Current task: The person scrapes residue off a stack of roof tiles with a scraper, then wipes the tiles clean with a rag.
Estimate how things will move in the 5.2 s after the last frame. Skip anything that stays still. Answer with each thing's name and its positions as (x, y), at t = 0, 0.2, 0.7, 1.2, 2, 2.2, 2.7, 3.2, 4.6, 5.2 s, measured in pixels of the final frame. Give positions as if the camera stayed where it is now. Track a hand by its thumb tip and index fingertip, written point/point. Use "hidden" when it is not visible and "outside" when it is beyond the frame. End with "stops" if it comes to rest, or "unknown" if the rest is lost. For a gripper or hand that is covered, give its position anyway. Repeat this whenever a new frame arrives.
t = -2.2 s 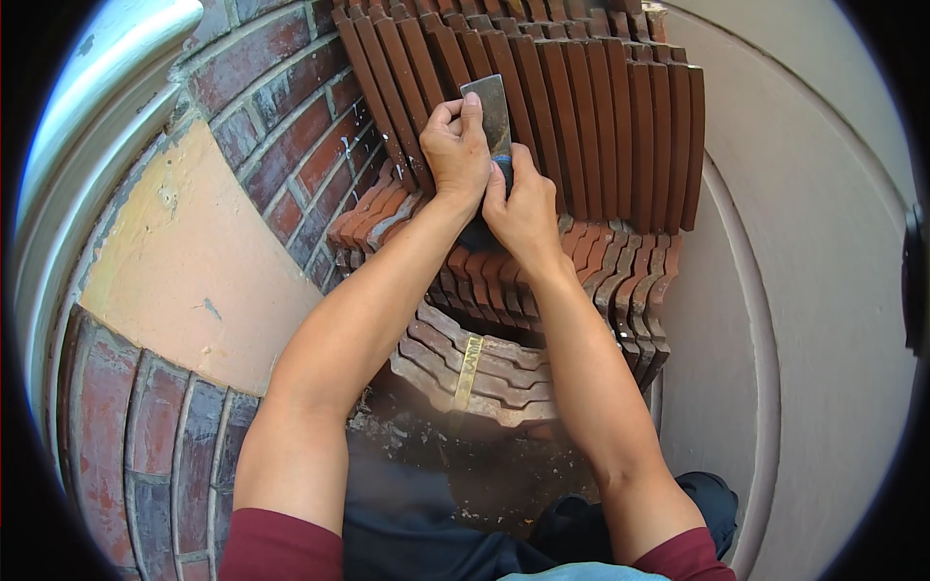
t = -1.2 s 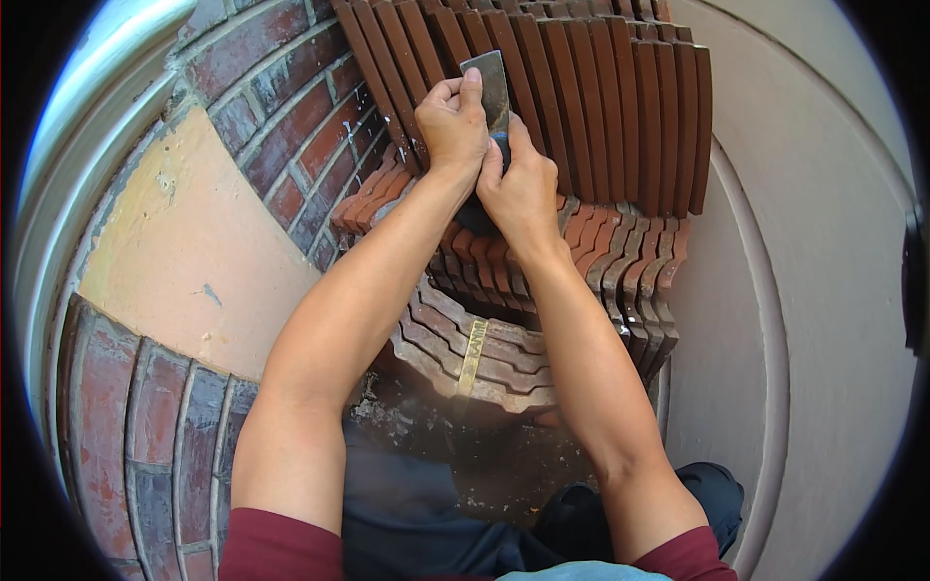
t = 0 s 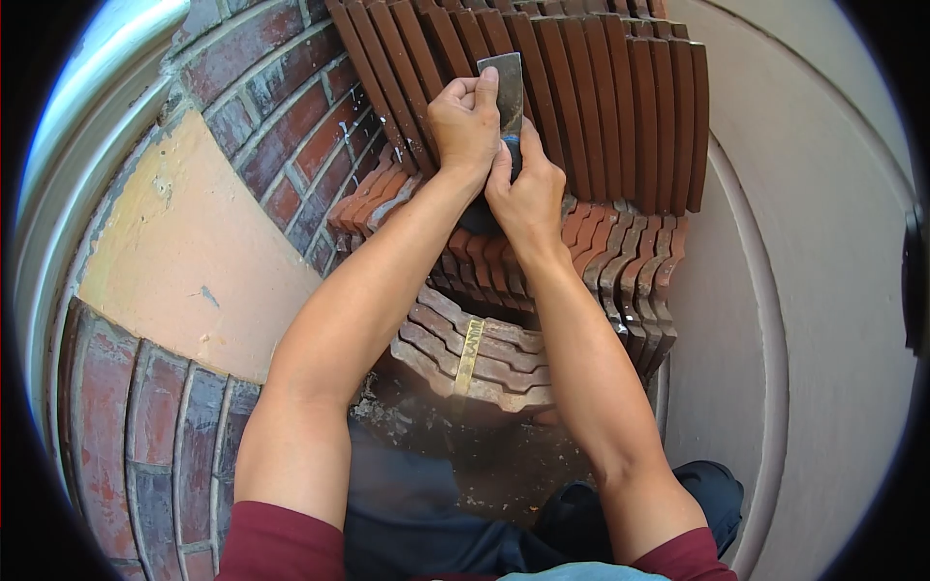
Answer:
metal scraper with dark blue handle: (510, 126) (514, 123) (507, 116) (509, 121) (506, 75) (505, 73) (543, 87) (624, 113) (604, 176) (554, 207)
dark grey-blue rag with red tag: (480, 216) (480, 216) (480, 216) (480, 216) (480, 216) (480, 216) (480, 216) (506, 132) (454, 204) (458, 215)
left hand: (490, 67)/(492, 87) (496, 64)/(494, 82) (489, 59)/(489, 77) (489, 60)/(489, 79) (485, 14)/(489, 35) (483, 11)/(488, 33) (500, 88)/(490, 112) (493, 101)/(478, 84) (459, 194)/(459, 171) (486, 192)/(481, 168)
right hand: (501, 143)/(520, 111) (504, 140)/(523, 108) (499, 135)/(519, 104) (500, 136)/(520, 106) (494, 90)/(510, 66) (496, 88)/(503, 69) (530, 99)/(523, 96) (605, 113)/(593, 124) (599, 185)/(597, 194) (566, 227)/(557, 208)

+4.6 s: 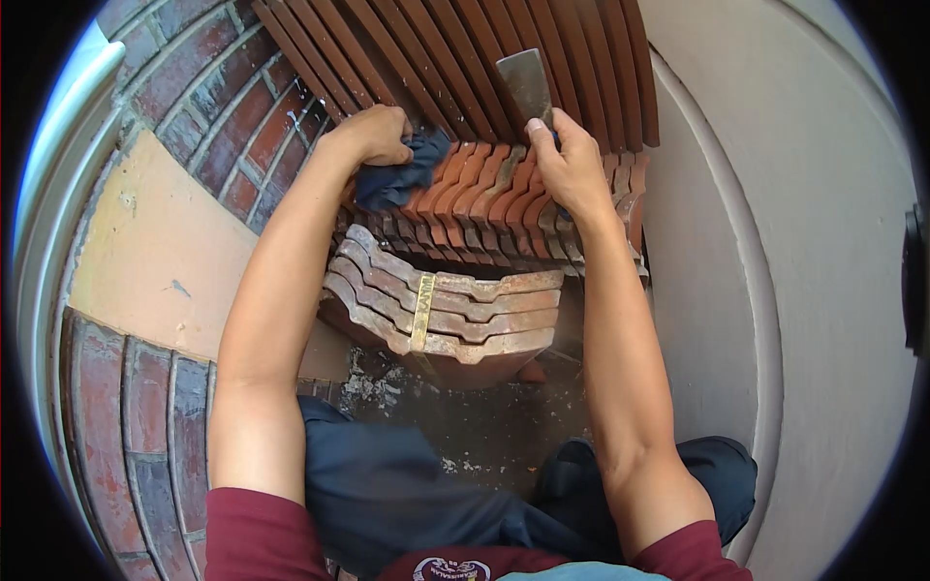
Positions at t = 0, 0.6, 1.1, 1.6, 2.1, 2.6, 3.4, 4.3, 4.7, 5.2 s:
metal scraper with dark blue handle: (539, 116) (499, 156) (504, 168) (490, 158) (480, 153) (483, 149) (488, 148) (515, 160) stops
dark grey-blue rag with red tag: (400, 168) (401, 179) (404, 195) (396, 182) stops
left hand: (403, 159)/(403, 137) (427, 152)/(421, 130) (430, 163)/(438, 158) (478, 179)/(478, 148) (466, 180)/(469, 161) (471, 172)/(473, 157) (471, 173)/(478, 154) (482, 175)/(481, 158) stops
right hand: (534, 125)/(536, 136) (512, 174)/(503, 157) (513, 185)/(505, 161) (512, 170)/(506, 165) (506, 167)/(510, 170) (505, 157)/(512, 163) (511, 163)/(504, 158) (516, 168)/(545, 160) (511, 162)/(545, 163) (513, 163)/(546, 169)

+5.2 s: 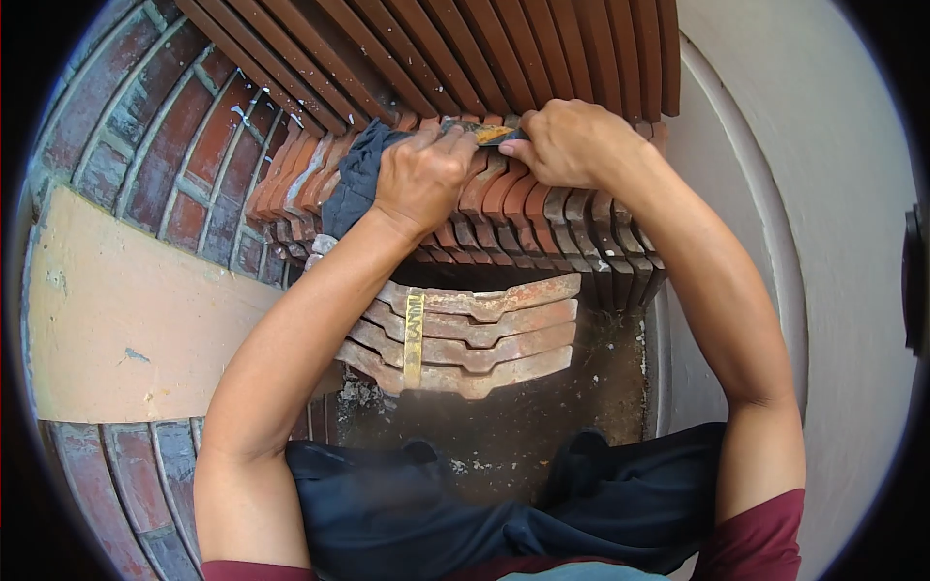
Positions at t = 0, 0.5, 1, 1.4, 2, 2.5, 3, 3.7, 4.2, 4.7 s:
metal scraper with dark blue handle: (504, 135) (510, 146) (539, 135) (538, 141) (550, 124) (544, 121) (539, 119) (522, 99) stops
left hand: (478, 156)/(469, 137) (471, 161)/(472, 150) (485, 153)/(498, 131) (492, 150)/(496, 135) (516, 170)/(510, 133) (517, 176)/(511, 123) (518, 179)/(514, 126) (506, 166)/(503, 103) stops
right hand: (510, 141)/(549, 145) (512, 156)/(555, 159) (540, 149)/(580, 137) (544, 158)/(578, 145) (560, 133)/(586, 129) (550, 132)/(579, 130) (550, 132)/(577, 129) (530, 110)/(559, 107) stops

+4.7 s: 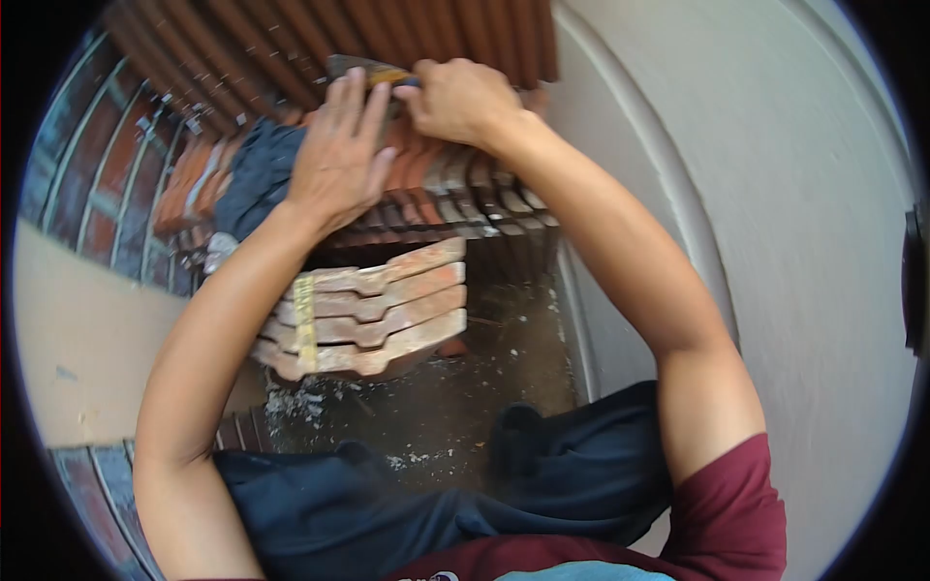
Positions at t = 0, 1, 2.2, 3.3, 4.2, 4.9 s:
metal scraper with dark blue handle: (397, 78) (397, 84) (389, 82) (364, 70) hidden hidden
left hand: (382, 148)/(380, 81) (381, 150)/(381, 80) (377, 151)/(379, 79) (333, 82)/(334, 63) (312, 53)/(323, 43) (316, 50)/(316, 49)
right hand: (403, 92)/(431, 87) (399, 97)/(428, 94) (396, 95)/(421, 93) (407, 58)/(400, 27) (299, 9)/outside (282, 12)/outside

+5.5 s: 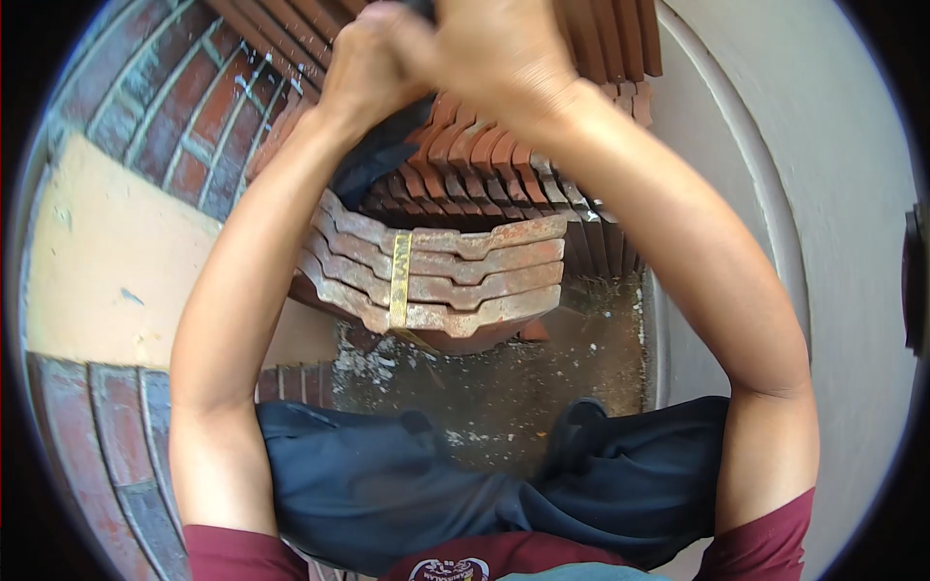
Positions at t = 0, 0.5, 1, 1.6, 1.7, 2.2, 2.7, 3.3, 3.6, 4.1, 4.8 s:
metal scraper with dark blue handle: (418, 7) (378, 51) (399, 47) (403, 44) (398, 39) (417, 38) (401, 45) (394, 37) outside outside outside
dark grey-blue rag with red tag: (384, 148) (384, 148) (384, 148) (384, 148) (384, 148) (384, 148) (384, 148) (384, 148) (373, 143) (438, 99) (429, 113)
left hand: (426, 45)/(418, 34) (390, 66)/(379, 54) (391, 79)/(379, 67) (400, 79)/(388, 66) (403, 79)/(389, 66) (411, 76)/(397, 62) (407, 78)/(390, 63) (395, 77)/(378, 63) (419, 120)/(407, 101) (456, 45)/(445, 39) (437, 66)/(429, 64)
right hand: (390, 17)/outside (326, 87)/(334, 46) (331, 69)/(342, 32) (354, 47)/(373, 17) (355, 44)/(375, 12) (365, 34)/(376, 6) (362, 82)/(361, 46) (361, 62)/(351, 25) outside outside outside

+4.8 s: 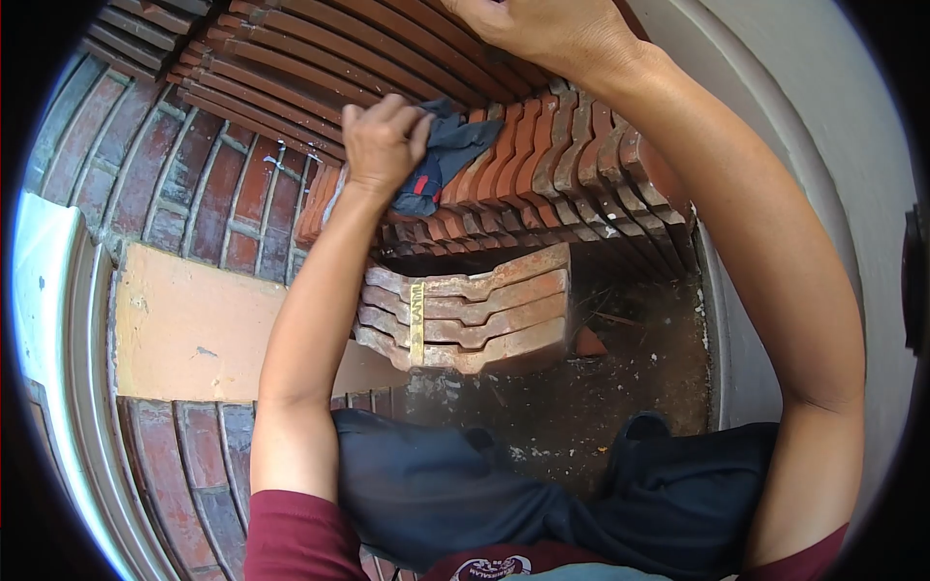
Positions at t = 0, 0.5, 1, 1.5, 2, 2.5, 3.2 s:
metal scraper with dark blue handle: (498, 3) (499, 6) (495, 12) (494, 15) (490, 11) (446, 23) (334, 83)
dark grey-blue rag with red tag: (442, 153) (434, 156) (442, 154) (448, 154) (449, 155) (423, 174) (392, 182)
left hand: (424, 113)/(415, 115) (413, 110)/(400, 116) (440, 109)/(417, 117) (457, 105)/(435, 111) (450, 112)/(432, 115) (402, 137)/(403, 128) (351, 87)/(327, 68)
right hand: outside outside (458, 6)/outside (462, 10)/outside (456, 5)/outside (418, 22)/outside (292, 62)/(304, 6)

